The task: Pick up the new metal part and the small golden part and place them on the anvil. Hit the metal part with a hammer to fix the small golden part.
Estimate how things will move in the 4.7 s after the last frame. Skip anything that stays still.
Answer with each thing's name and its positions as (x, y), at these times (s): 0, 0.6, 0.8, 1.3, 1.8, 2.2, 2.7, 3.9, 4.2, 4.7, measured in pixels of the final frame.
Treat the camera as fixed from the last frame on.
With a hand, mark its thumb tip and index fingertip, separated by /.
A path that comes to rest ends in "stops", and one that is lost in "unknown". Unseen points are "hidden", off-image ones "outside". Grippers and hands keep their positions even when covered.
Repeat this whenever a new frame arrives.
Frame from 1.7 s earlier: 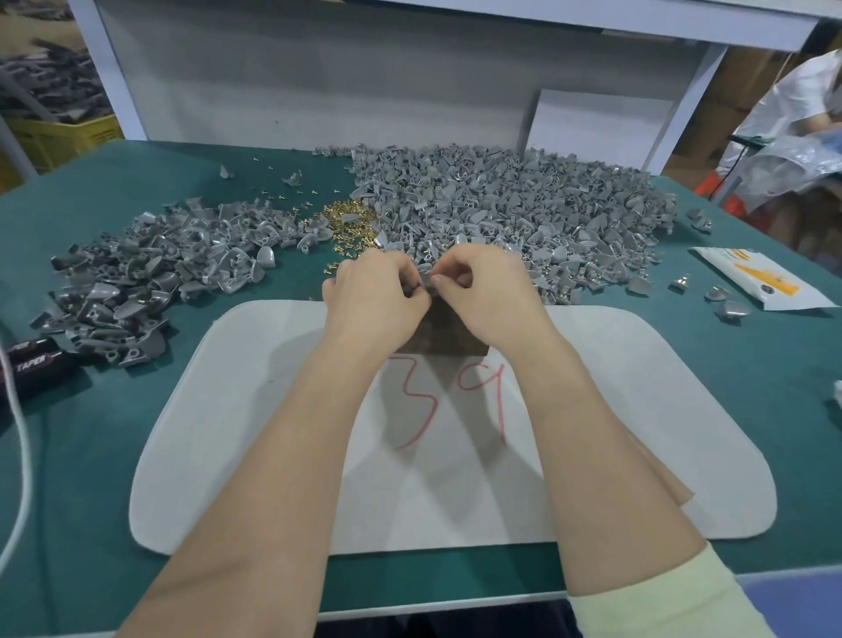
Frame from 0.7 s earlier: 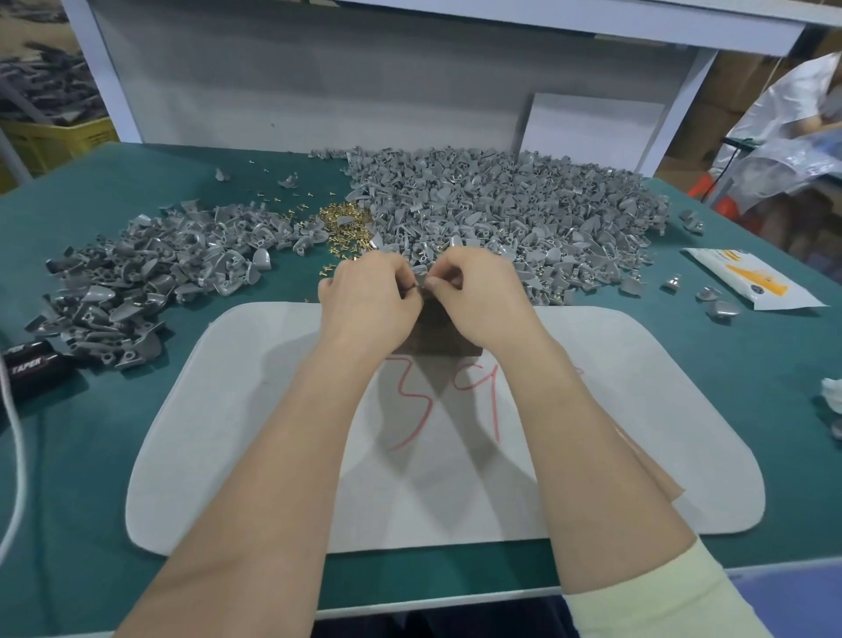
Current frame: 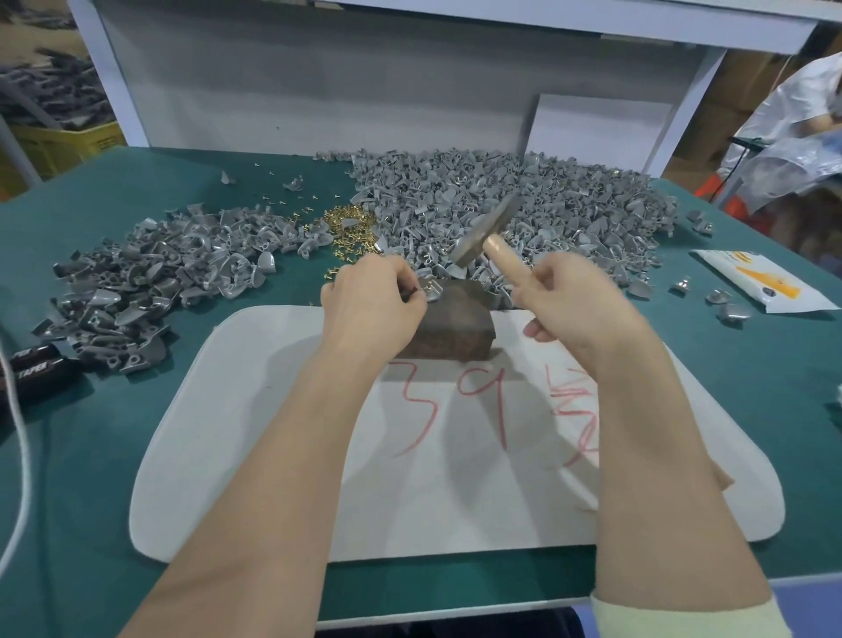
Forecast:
wooden-handled hammer: (516, 271) (498, 260) (508, 254) (493, 275) (496, 263) (498, 248) (497, 255) (494, 286) (497, 259) (484, 275)
small grey metal part: (429, 288) (410, 283) (410, 283) (407, 285) (406, 285) (415, 286) (400, 272) (399, 276) (407, 286) (405, 289)
left hand: (416, 284)/(418, 291) (400, 278)/(395, 287) (399, 279)/(395, 285) (401, 281)/(398, 286) (400, 283)/(398, 289) (402, 285)/(405, 296) (400, 267)/(401, 264) (391, 277)/(398, 274) (391, 274)/(398, 270) (388, 279)/(393, 282)
right hand: (518, 288)/(519, 294) (485, 262)/(463, 213) (496, 258)/(474, 210) (474, 281)/(448, 235) (478, 270)/(457, 222) (481, 259)/(463, 204) (482, 260)/(472, 224) (462, 288)/(444, 256) (489, 274)/(455, 227) (485, 285)/(476, 243)

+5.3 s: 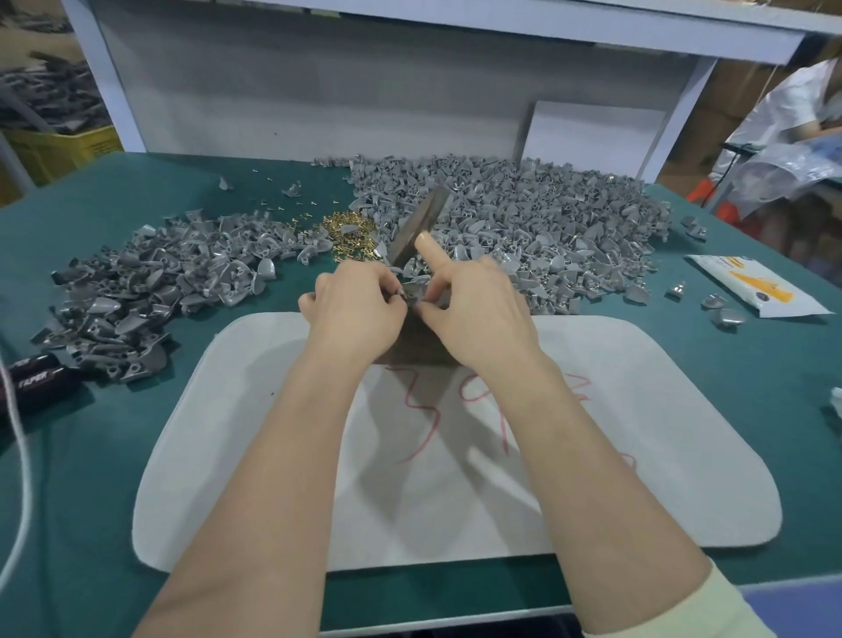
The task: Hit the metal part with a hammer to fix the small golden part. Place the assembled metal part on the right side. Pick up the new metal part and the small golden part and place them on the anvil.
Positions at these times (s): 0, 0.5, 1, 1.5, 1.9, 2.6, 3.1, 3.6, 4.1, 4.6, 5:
wooden-handled hammer: (437, 259) (454, 246) (461, 242) (484, 243) (467, 249) (457, 257) (493, 287) (649, 447) stops
small grey metal part: (410, 295) (427, 297) (430, 295) (425, 298) (434, 293) (421, 302) (421, 302) (421, 302) (425, 295) (423, 304) (422, 304)
left hand: (393, 290)/(403, 289) (413, 292)/(415, 296) (433, 262)/(440, 265) (410, 266)/(414, 273) (418, 278)/(424, 285) (399, 258)/(404, 264) (396, 259)/(401, 263) (403, 268)/(420, 270) (423, 281)/(418, 282) (416, 303)/(423, 298) (417, 301)/(425, 298)
right hand: (417, 294)/(417, 267) (439, 276)/(444, 288) (441, 260)/(441, 272) (458, 253)/(447, 263) (442, 280)/(431, 276) (448, 285)/(428, 280) (487, 287)/(493, 292) (430, 273)/(406, 260) (443, 271)/(436, 267) (427, 290)/(418, 292) (428, 287)/(419, 291)

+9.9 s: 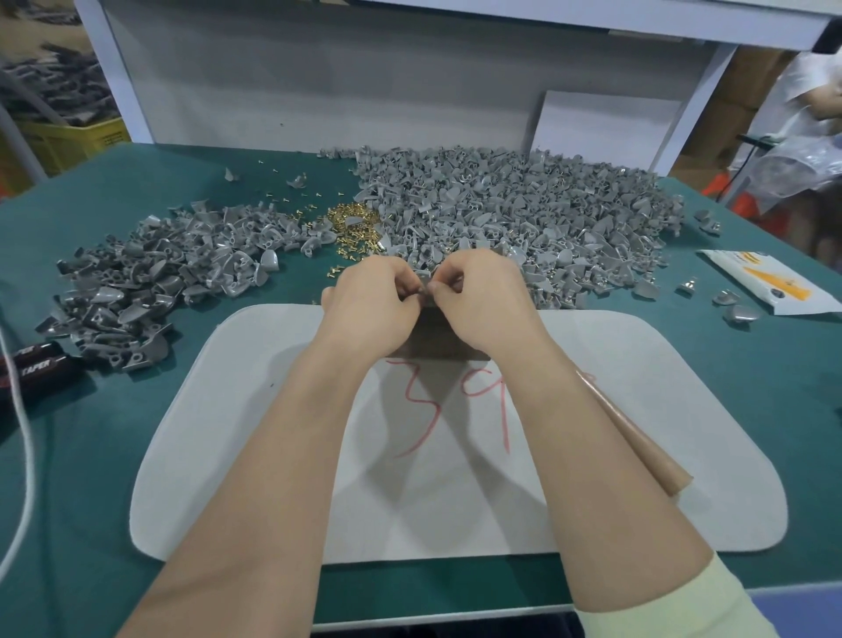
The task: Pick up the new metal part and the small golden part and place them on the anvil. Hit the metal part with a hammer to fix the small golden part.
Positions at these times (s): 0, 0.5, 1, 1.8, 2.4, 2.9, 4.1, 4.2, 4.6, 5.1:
wooden-handled hammer: (637, 438) (637, 438) (637, 438) (506, 297) (504, 254) (495, 275) (509, 252) (510, 253) (507, 256) (512, 266)
small grey metal part: (426, 296) (432, 293) (429, 269) (428, 289) (421, 282) (418, 286) (427, 282) stops
left hand: (421, 290)/(425, 294) (422, 290)/(425, 293) (418, 261)/(424, 258) (422, 285)/(416, 292) (409, 281)/(408, 285) (409, 283)/(407, 296) (423, 273)/(421, 277) (423, 272)/(421, 278) (419, 273)/(418, 278) (428, 280)/(423, 281)
right hand: (432, 278)/(430, 284) (471, 266)/(447, 264) (439, 269)/(427, 261) (510, 323)/(517, 327) (499, 256)/(472, 210) (486, 274)/(454, 236) (512, 259)/(472, 238) (509, 261)/(471, 240) (501, 262)/(464, 244) (503, 269)/(482, 230)

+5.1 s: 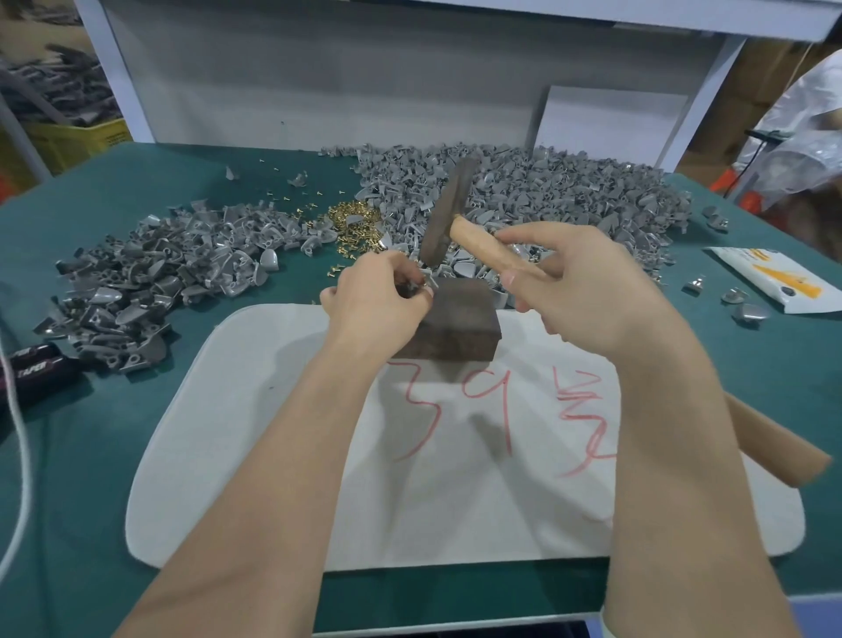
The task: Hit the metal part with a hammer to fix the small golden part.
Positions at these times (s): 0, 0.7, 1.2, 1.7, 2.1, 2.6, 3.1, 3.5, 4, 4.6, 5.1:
left hand: (429, 280)/(424, 281) (427, 275)/(421, 270) (410, 276)/(403, 288) (422, 272)/(416, 274) (413, 271)/(416, 281) (411, 270)/(419, 275) (415, 273)/(413, 266) (397, 270)/(417, 274) (408, 273)/(421, 280) (417, 280)/(420, 276) (418, 277)/(420, 277)
right hand: (505, 268)/(484, 228) (508, 267)/(481, 227) (500, 264)/(467, 217) (503, 264)/(474, 222) (503, 266)/(475, 224) (504, 267)/(476, 226) (502, 267)/(480, 232) (501, 265)/(480, 234) (502, 260)/(482, 235) (501, 259)/(482, 235) (489, 257)/(481, 243)

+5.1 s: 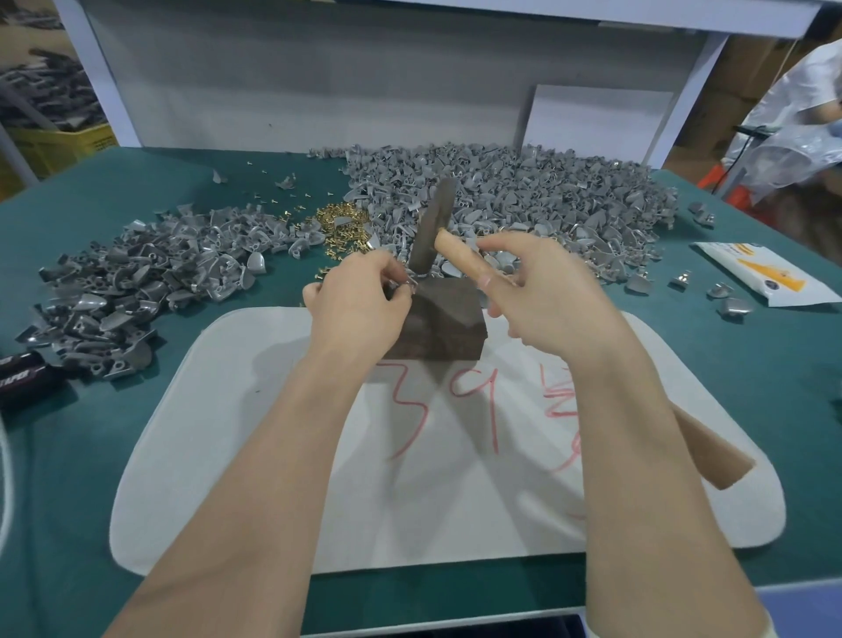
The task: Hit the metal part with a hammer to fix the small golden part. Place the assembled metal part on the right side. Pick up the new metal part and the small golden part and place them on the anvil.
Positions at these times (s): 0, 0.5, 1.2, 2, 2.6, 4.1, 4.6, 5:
wooden-handled hammer: (484, 272) (479, 289) (644, 453) stops
right hand: (473, 256)/(465, 242) (465, 270)/(470, 286) (433, 280)/(426, 268) (450, 255)/(433, 252) (415, 281)/(410, 285) (417, 276)/(413, 280) (417, 272)/(411, 275) (433, 280)/(414, 276)

